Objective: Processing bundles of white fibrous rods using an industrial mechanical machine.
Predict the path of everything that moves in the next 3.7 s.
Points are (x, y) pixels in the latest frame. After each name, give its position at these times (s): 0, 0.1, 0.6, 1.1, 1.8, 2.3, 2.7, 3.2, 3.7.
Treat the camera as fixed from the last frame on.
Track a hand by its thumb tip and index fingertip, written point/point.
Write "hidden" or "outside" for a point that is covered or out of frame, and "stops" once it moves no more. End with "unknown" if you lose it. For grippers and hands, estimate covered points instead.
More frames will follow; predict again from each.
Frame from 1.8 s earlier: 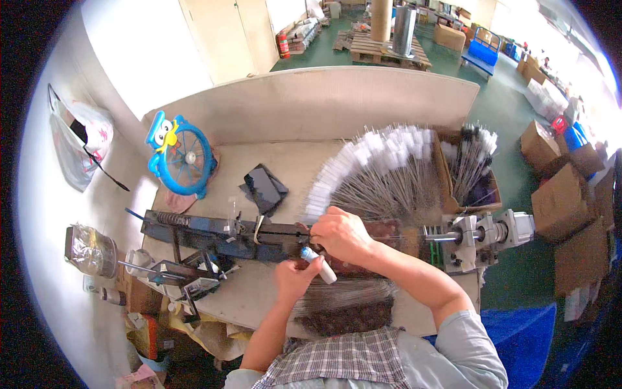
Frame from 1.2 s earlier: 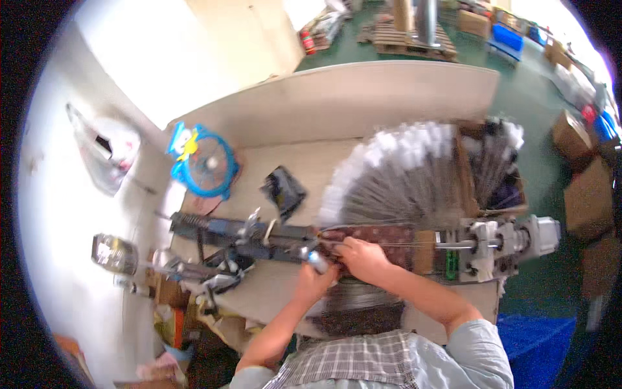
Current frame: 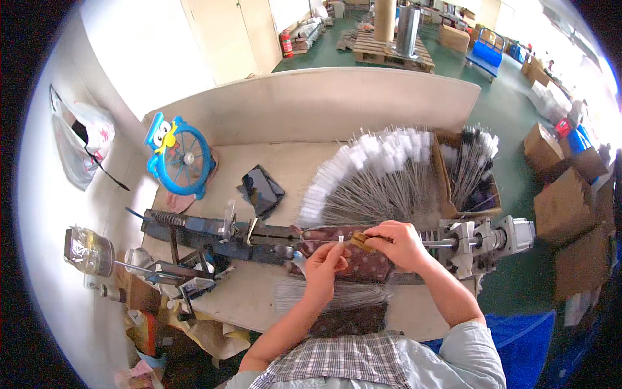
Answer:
small yellow comb tool: (363, 241) (364, 242) (321, 229) (330, 237) (317, 233) stops
white bristle tuft: (341, 239) (348, 245) (315, 239) stops
left hand: (337, 246)/(343, 246) (345, 247)/(350, 246) (313, 244)/(318, 246) (303, 242)/(325, 241) (313, 246)/(315, 245) (311, 245)/(315, 246) (303, 246)/(313, 243) (305, 246)/(314, 249) (319, 245)/(318, 240)
right hand: (368, 244)/(367, 233) (372, 244)/(370, 236) (332, 233)/(332, 223) (328, 244)/(329, 234) (331, 251)/(327, 240) (327, 252)/(326, 231) (326, 251)/(323, 238) (322, 251)/(320, 236) (333, 250)/(330, 237)

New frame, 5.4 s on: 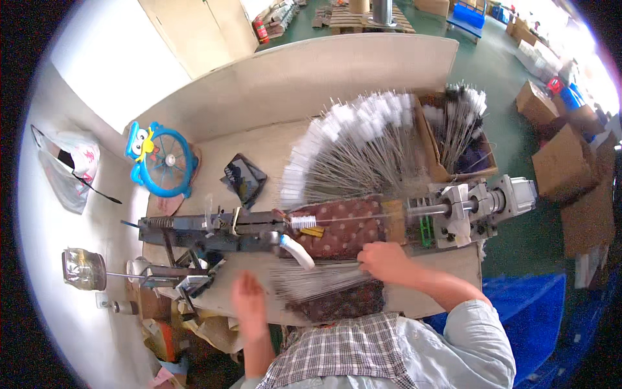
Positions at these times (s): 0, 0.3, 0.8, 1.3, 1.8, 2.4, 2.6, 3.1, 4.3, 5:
small yellow comb tool: (312, 231) (312, 231) (312, 231) (312, 231) (312, 231) (312, 231) hidden hidden (317, 242) (328, 224)
brush wire stem: (345, 218) (345, 218) (345, 218) (345, 218) (340, 137) hidden hidden hidden hidden hidden
brush wire stem: hidden (331, 263) (338, 261) (331, 263) (354, 184) (330, 231) (349, 221) stops
white bristle tuft: (303, 222) (303, 222) (303, 222) (303, 222) (316, 112) hidden hidden hidden hidden hidden
white bristle tuft: hidden hidden hidden hidden hidden hidden hidden hidden (216, 271) (315, 228)
left hand: (237, 281)/(243, 274) (174, 309)/(185, 309) (281, 259)/(290, 257) (255, 267)/(279, 272) (389, 228)/(388, 217) (324, 263)/(323, 251) (280, 263)/(284, 260) (298, 247)/(296, 253) (215, 275)/(223, 274) (315, 239)/(320, 238)
right hand: (364, 262)/(364, 260) (370, 262)/(369, 259) (373, 259)/(372, 255) (378, 261)/(371, 254) (419, 196)/(407, 187) (328, 235)/(330, 229) (292, 230)/(295, 228) (295, 226)/(297, 224) (325, 245)/(318, 237) (340, 226)/(336, 215)

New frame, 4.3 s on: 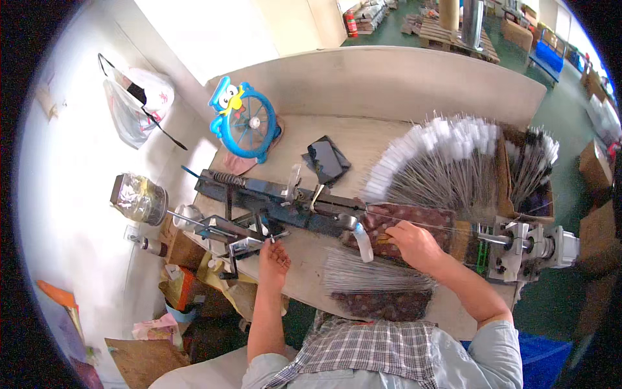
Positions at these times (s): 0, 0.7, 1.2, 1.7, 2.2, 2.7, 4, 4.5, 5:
small yellow comb tool: (385, 238) (406, 224) (420, 237) (383, 214) (386, 219) (378, 208) hidden hidden hidden
white bristle tuft: (271, 238) (397, 221) (423, 217) (385, 214) (378, 211) (385, 211) stops
left hand: (270, 242)/(276, 243) (388, 234)/(393, 235) (405, 225)/(407, 226) (377, 222)/(382, 224) (361, 217)/(376, 217) (370, 221)/(372, 219) (378, 221)/(378, 220) stops
right hand: (393, 244)/(389, 234) (418, 229)/(417, 218) (434, 237)/(433, 227) (388, 216)/(389, 210) (381, 224)/(386, 210) (384, 228)/(382, 214) (394, 228)/(392, 215) stops

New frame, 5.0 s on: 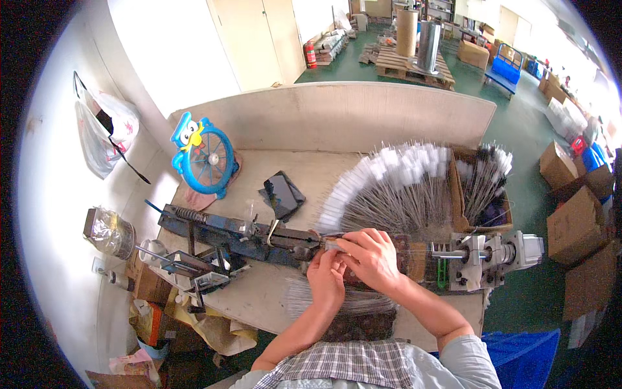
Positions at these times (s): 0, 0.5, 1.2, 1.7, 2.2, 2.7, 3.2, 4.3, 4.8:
white lever handle: (333, 268) (333, 268) (333, 268) (333, 268) (333, 268) (333, 268) (333, 268) (285, 263) (327, 272)
brush wire stem: hidden hidden hidden (350, 289) (358, 287) (357, 288) (389, 214) (375, 252) (377, 249)
white bristle tuft: (332, 245) (334, 246) (355, 245) (355, 245) (355, 245) (355, 245) (355, 256) hidden hidden
black metal cutter lever: (199, 300) (199, 300) (199, 300) (186, 291) (202, 298) stops
left hand: (332, 251)/(331, 248) (314, 249)/(329, 246) (284, 276)/(289, 270) (184, 297)/(186, 294) (302, 276)/(305, 272) (281, 269)/(305, 271) (413, 257)/(411, 247) (284, 260)/(301, 266) (332, 266)/(331, 264)
right hand: (345, 257)/(342, 244) (359, 256)/(359, 245) (384, 300)/(384, 296) (384, 295)/(387, 293) (397, 290)/(395, 287) (408, 299)/(403, 289) (440, 237)/(431, 226) (323, 248)/(327, 247) (351, 262)/(344, 252)

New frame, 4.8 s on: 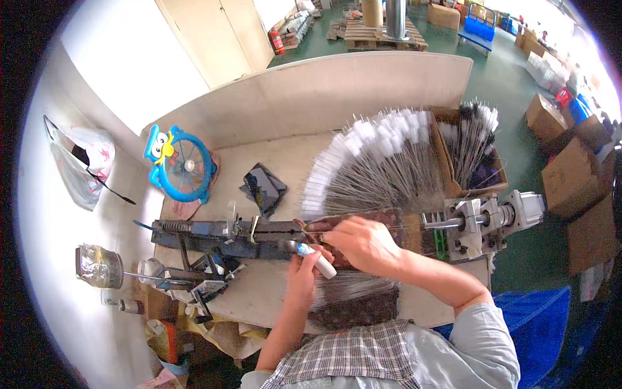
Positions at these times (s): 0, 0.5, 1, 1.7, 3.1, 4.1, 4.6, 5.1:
small yellow comb tool: (326, 238) (335, 250) (338, 254) (362, 230) hidden hidden hidden hidden
white bristle tuft: hidden hidden (229, 273) (353, 231) (312, 232) stops
left hand: (323, 253)/(323, 251) (300, 260)/(291, 262) (234, 275)/(239, 277) (352, 235)/(357, 236) (315, 237)/(319, 237) (317, 239)/(320, 236) (314, 238)/(317, 236) (320, 239)/(319, 234)
right hand: (340, 247)/(331, 238) (346, 255)/(337, 248) (347, 256)/(332, 247) (371, 232)/(368, 223) (327, 241)/(323, 226) (328, 243)/(323, 228) (328, 243)/(321, 231) (336, 241)/(330, 229)

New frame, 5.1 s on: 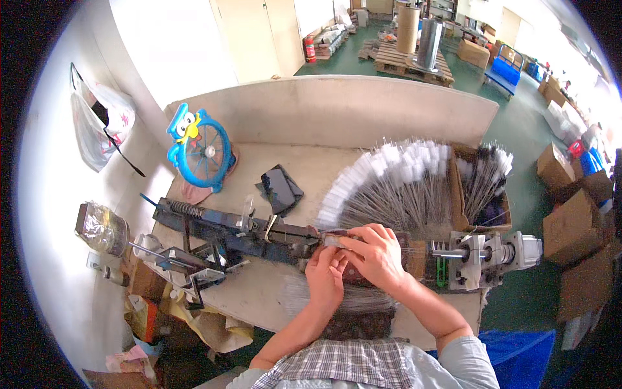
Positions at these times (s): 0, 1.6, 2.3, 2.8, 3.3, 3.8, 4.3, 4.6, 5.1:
white lever handle: (328, 266) (328, 266) (328, 266) (327, 269) (285, 268) (285, 268) (285, 268) (266, 265) (322, 270)
brush wire stem: hidden hidden (355, 284) (369, 288) (403, 224) (392, 218) (365, 255) (377, 249) (379, 246)
white bristle tuft: (331, 241) (349, 241) (349, 241) (349, 241) (349, 241) (347, 247) hidden hidden hidden
left hand: (331, 249)/(331, 244) (284, 273)/(287, 267) (212, 294)/(218, 291) (336, 256)/(349, 261) (343, 291)/(353, 304) (417, 249)/(419, 241) (355, 285)/(354, 279) (282, 262)/(297, 265) (322, 266)/(315, 277)
right hand: (348, 253)/(345, 240) (380, 292)/(385, 289) (390, 285)/(391, 285) (401, 292)/(396, 285) (453, 250)/(448, 242) (435, 236)/(432, 226) (357, 260)/(364, 257) (322, 245)/(326, 243) (325, 245)/(329, 242)

